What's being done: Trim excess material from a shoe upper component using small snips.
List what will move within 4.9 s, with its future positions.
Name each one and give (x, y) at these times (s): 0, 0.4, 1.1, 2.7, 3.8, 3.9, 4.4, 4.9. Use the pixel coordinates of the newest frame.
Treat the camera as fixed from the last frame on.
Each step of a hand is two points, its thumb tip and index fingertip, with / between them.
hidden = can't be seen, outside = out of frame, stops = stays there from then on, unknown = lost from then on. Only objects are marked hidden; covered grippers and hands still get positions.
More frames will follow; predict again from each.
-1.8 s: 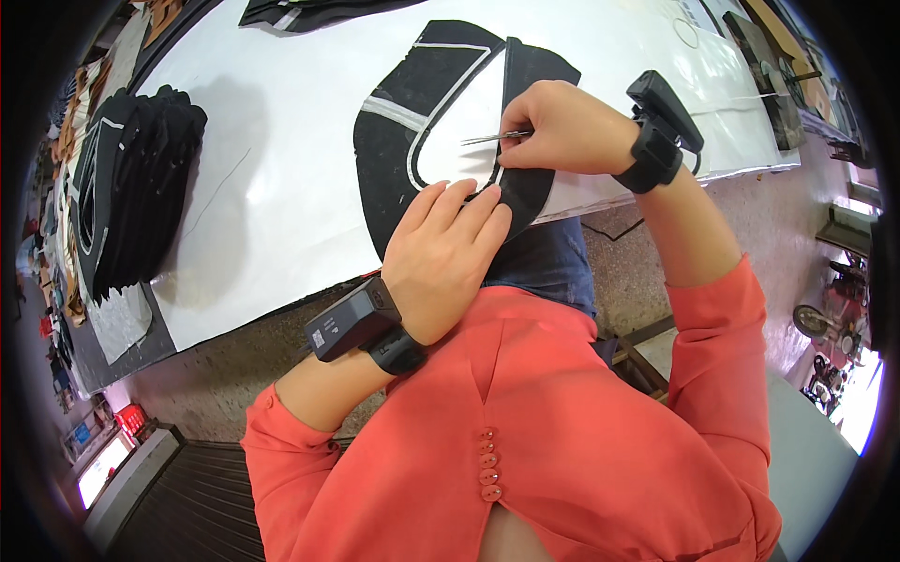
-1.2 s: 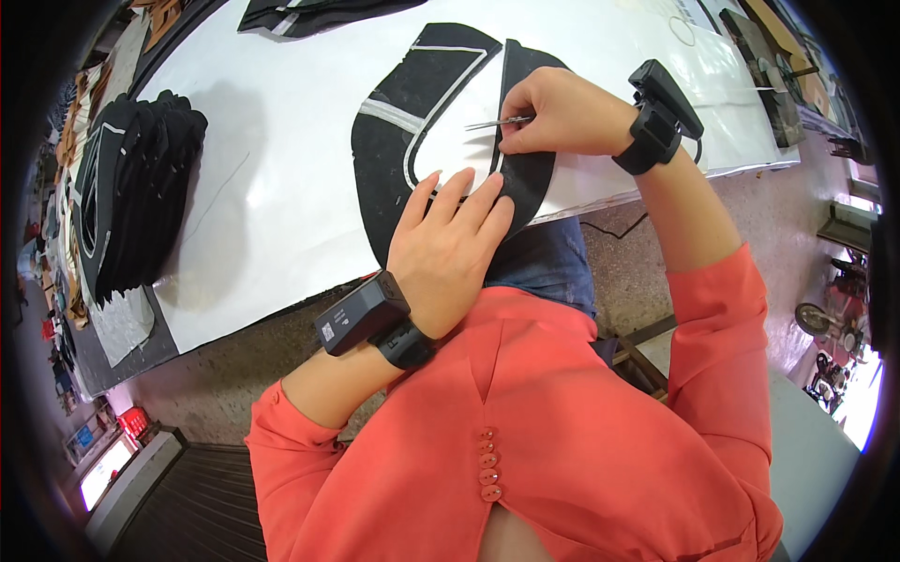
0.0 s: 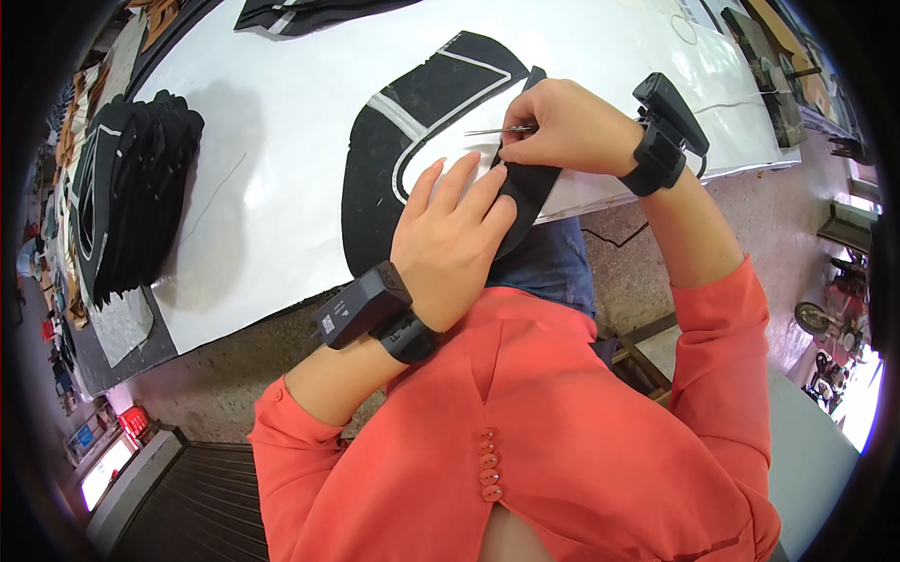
black shoe upper with white taped edges: (382, 148) (382, 148) (369, 168) (373, 161) (359, 164) (359, 165) (358, 154) (359, 141)
small black thread snips: (508, 129) (512, 109) (508, 142) (538, 91) (601, 172) (595, 170) (579, 150) (578, 134)
long thin white tape: (731, 101) (736, 89) (722, 105) (737, 92) (677, 114) (678, 114) (744, 104) (744, 104)
left hand: (482, 219)/(500, 202) (479, 218)/(498, 203) (486, 223)/(500, 207) (503, 163)/(525, 153) (487, 152)/(525, 124) (482, 151)/(522, 123) (482, 147)/(520, 119) (514, 180)/(540, 143)
right hand: (513, 152)/(522, 142) (515, 129)/(520, 116) (510, 163)/(516, 152) (538, 112)/(548, 106) (579, 180)/(594, 154) (575, 173)/(598, 159) (563, 148)/(587, 152) (573, 134)/(589, 144)

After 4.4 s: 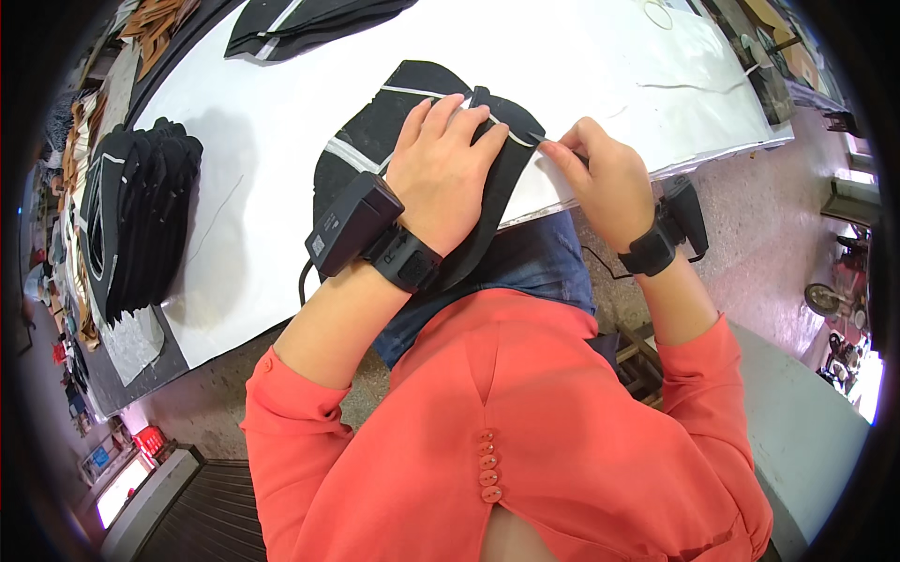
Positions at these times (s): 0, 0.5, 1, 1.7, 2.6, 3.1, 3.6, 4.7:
black shoe upper with white taped edges: (346, 169) (346, 156) (344, 198) (322, 208) (105, 219) (87, 230) (89, 221) (85, 218)
small black thread snips: (560, 146) (558, 130) (564, 142) (467, 204) (486, 191) (485, 189) (486, 194) (471, 207)
black U-shaped shoe upper: (288, 25) (288, 25) (288, 25) (288, 25) (288, 25) (288, 25) (288, 25) outside
left hand: (464, 152)/(498, 122) (499, 181)/(521, 143) (331, 180)/(330, 142) (327, 281)/(326, 251) (98, 309)/(96, 304) (137, 245)/(88, 248) (132, 238)/(95, 240) (358, 8)/(345, 15)
right hand: (543, 146)/(569, 147) (552, 131)/(570, 140) (542, 144)/(565, 141) (460, 218)/(470, 201) (479, 203)/(482, 191) (477, 197)/(483, 189) (480, 201)/(478, 190) (478, 212)/(460, 193)

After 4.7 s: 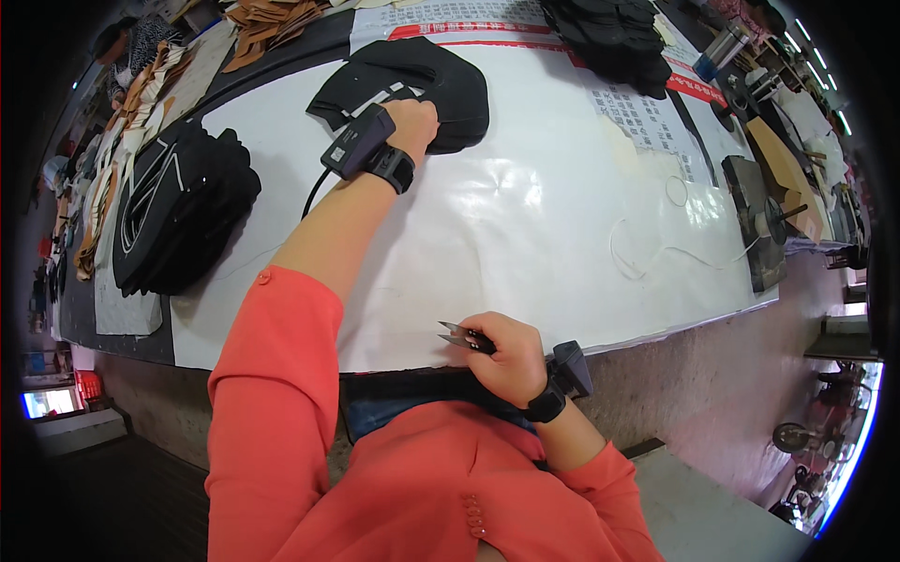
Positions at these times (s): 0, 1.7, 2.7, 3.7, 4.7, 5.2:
small black thread snips: (470, 339) (607, 220) (402, 279) (406, 266) (406, 240) (471, 269)
black U-shaped shoe upper: (401, 93) (415, 334) (438, 359) (438, 359) (440, 360) (446, 359)
long thin white tape: (703, 261) (733, 271) (372, 311) (384, 306) (390, 283) (626, 324)
left hand: (434, 119)/(421, 121) (391, 354)/(384, 313) (382, 314)/(371, 298) (393, 348)/(381, 316) (396, 315)/(399, 298) (392, 316)/(404, 294)
right hand: (474, 343)/(465, 325) (606, 230)/(612, 227) (400, 307)/(407, 295) (408, 281)/(416, 272) (409, 256)/(420, 244) (476, 271)/(456, 243)

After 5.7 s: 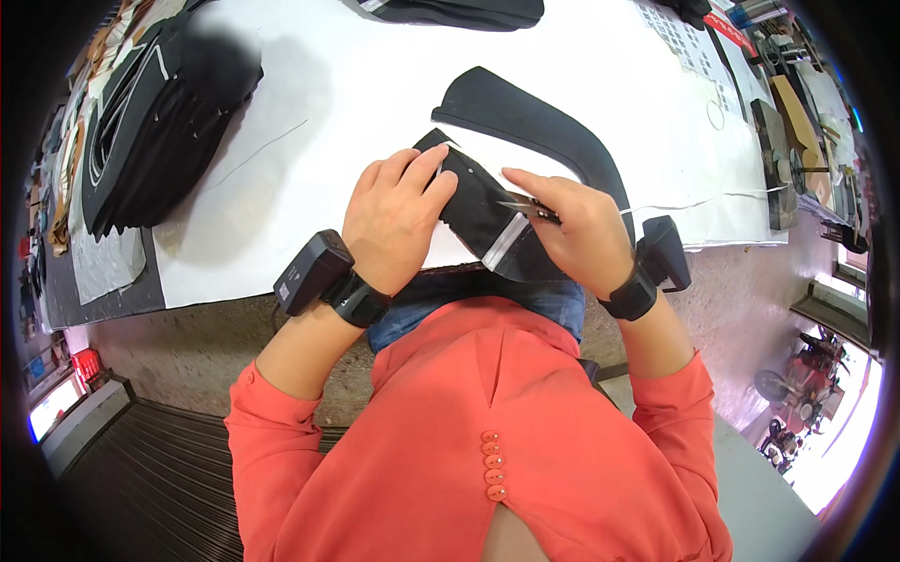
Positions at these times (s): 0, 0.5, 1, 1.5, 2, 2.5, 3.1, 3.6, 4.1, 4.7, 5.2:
small black thread snips: (532, 208) (518, 222) (507, 226) (506, 226) (505, 227) (503, 229) (500, 230) (500, 229) (501, 229) (500, 230) (518, 218)
right hand: (533, 210)/(507, 171) (520, 222)/(502, 193) (523, 227)/(499, 196) (523, 228)/(499, 195) (522, 226)/(498, 195) (524, 232)/(499, 195) (519, 230)/(496, 196) (518, 230)/(497, 195) (520, 225)/(496, 199) (519, 230)/(498, 197) (528, 222)/(507, 193)

